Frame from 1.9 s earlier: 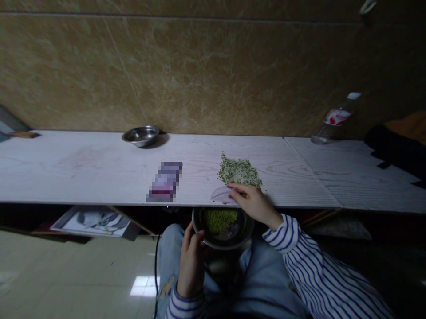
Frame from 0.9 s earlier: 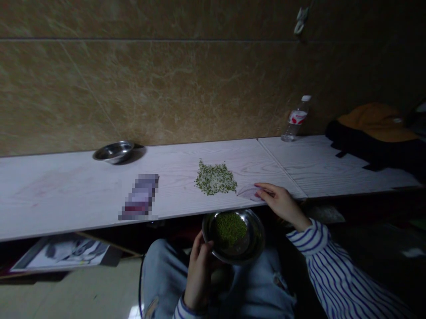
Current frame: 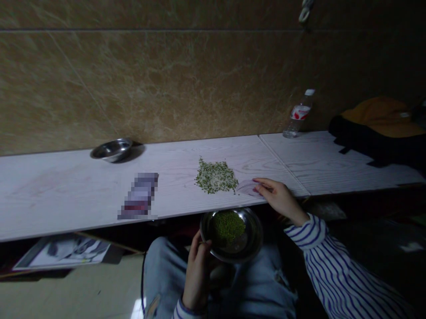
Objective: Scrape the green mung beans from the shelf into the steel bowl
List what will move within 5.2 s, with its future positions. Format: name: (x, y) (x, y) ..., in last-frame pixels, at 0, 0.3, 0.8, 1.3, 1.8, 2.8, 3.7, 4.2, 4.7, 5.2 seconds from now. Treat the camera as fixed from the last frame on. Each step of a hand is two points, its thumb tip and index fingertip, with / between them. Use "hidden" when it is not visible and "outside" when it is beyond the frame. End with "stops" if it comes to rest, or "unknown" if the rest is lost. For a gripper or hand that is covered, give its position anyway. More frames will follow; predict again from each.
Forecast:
steel bowl with mung beans: (232, 234) (231, 234) (232, 234) (233, 233) (234, 234) (226, 233) (223, 240) (213, 229) (211, 234) (209, 231)
clear plastic scraper: (248, 188) (246, 188) (245, 187) (241, 191) (233, 203) (214, 180) (220, 173) (216, 169) (199, 178) (201, 183)
pile of green mung beans and white grains: (216, 176) (216, 176) (216, 176) (216, 176) (216, 176) (211, 172) (212, 172) (211, 171) (206, 172) (207, 172)
left hand: (209, 239)/(206, 227) (209, 238)/(206, 226) (209, 238)/(206, 226) (210, 238)/(206, 226) (210, 238)/(207, 225) (201, 235)/(199, 225) (195, 235)/(194, 231) (191, 227)/(190, 219) (188, 238)/(185, 223) (187, 235)/(183, 221)
right hand: (255, 186)/(250, 181) (254, 186)/(249, 181) (253, 186)/(247, 181) (250, 189)/(243, 184) (242, 201)/(235, 195) (221, 179)/(216, 176) (229, 175)/(224, 168) (226, 171)/(221, 168) (207, 176)/(202, 176) (212, 178)/(206, 182)

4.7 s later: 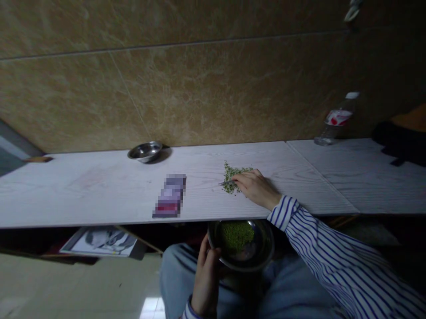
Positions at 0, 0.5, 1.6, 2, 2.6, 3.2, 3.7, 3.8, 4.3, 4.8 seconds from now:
steel bowl with mung beans: (241, 244) (238, 241) (246, 240) (249, 240) (250, 241) (250, 241) (251, 242) (250, 242) (249, 242) (246, 241)
clear plastic scraper: (228, 183) (230, 188) (255, 194) (259, 194) (258, 199) (255, 201) (253, 204) (254, 200) (247, 199) (239, 201)
pile of green mung beans and white grains: (234, 177) (236, 178) (243, 180) stops
left hand: (218, 245)/(212, 229) (217, 242)/(210, 226) (224, 238)/(217, 226) (226, 238)/(220, 225) (227, 239)/(220, 225) (227, 239)/(220, 225) (228, 239)/(220, 223) (228, 240)/(220, 224) (226, 240)/(220, 225) (224, 240)/(217, 225)
right hand: (237, 181)/(231, 182) (242, 185)/(235, 188) (268, 196)/(260, 194) (271, 197)/(264, 193) (271, 202)/(264, 198) (270, 203)/(261, 200) (267, 204)/(258, 200) (266, 202)/(258, 198) (257, 199)/(248, 195) (249, 199)/(241, 195)

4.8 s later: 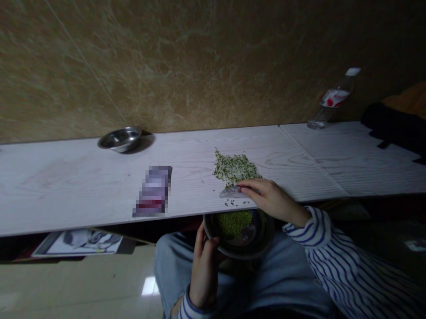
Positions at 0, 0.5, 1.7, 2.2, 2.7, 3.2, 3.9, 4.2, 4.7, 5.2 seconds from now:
clear plastic scraper: (231, 192) (236, 202) (235, 179) (240, 171) (239, 175) (237, 181) (241, 187) (242, 186) (249, 189) (247, 197)
right hand: (242, 189)/(233, 186) (249, 196)/(239, 193) (243, 182)/(236, 174) (250, 173)/(244, 166) (249, 178)/(241, 172) (249, 183)/(240, 178) (256, 188)/(247, 183) (256, 189)/(248, 184) (264, 193)/(256, 187) (262, 201)/(254, 194)

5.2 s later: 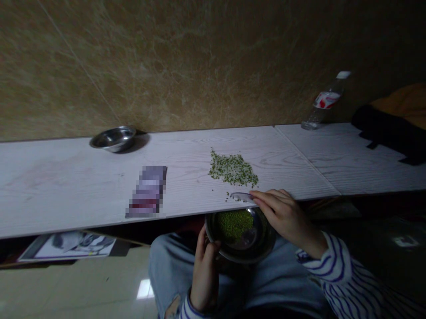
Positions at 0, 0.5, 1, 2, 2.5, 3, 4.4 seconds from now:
steel bowl with mung beans: (240, 234) (239, 234) (233, 234) (239, 234) (225, 233) hidden (236, 237)
clear plastic scraper: (242, 197) (241, 190) (225, 187) (232, 201) (216, 200) (232, 202) (274, 180)
left hand: (217, 238)/(210, 221) (215, 238)/(209, 221) (211, 238)/(203, 221) (216, 238)/(209, 220) (203, 238)/(196, 220) unknown
right hand: (257, 200)/(249, 194) (253, 193)/(246, 187) (237, 188)/(230, 183) (248, 204)/(240, 198) (228, 202)/(220, 198) (247, 203)/(239, 199) (283, 180)/(280, 173)

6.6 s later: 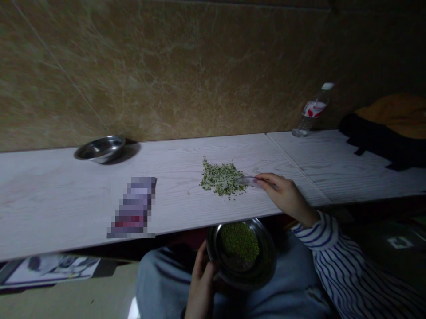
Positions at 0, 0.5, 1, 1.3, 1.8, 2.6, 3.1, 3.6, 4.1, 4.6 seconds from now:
clear plastic scraper: (247, 181) (240, 187) (239, 196) (237, 199) (241, 199) (241, 201) (240, 203) (240, 204) (234, 206) (222, 202)
right hand: (258, 182)/(252, 179) (252, 185)/(244, 185) (251, 193)/(244, 193) (250, 197)/(243, 197) (255, 200)/(248, 199) (255, 203)/(248, 201) (255, 203)/(247, 200) (255, 206)/(247, 202) (248, 210)/(239, 207) (233, 205)/(226, 199)

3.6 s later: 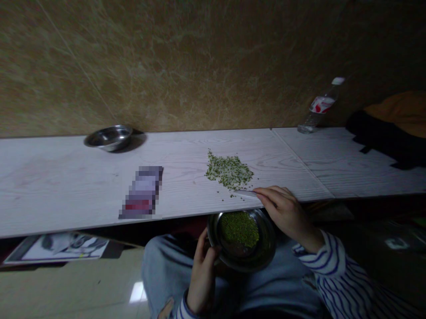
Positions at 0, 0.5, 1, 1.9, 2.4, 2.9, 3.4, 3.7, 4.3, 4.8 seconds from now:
steel bowl with mung beans: (242, 238) (241, 238) (237, 237) (232, 237) (236, 239) stops
clear plastic scraper: (245, 193) (239, 195) (227, 191) (229, 210) (234, 189) (234, 174) (235, 175) (233, 185) (236, 190) (241, 193)
right hand: (259, 195)/(252, 192) (253, 199)/(244, 196) (239, 194)/(232, 188) (244, 207)/(236, 205) (247, 187)/(239, 187) (246, 172)/(239, 170) (246, 175)/(239, 174) (247, 184)/(239, 183) (252, 190)/(243, 189) (256, 195)/(248, 192)

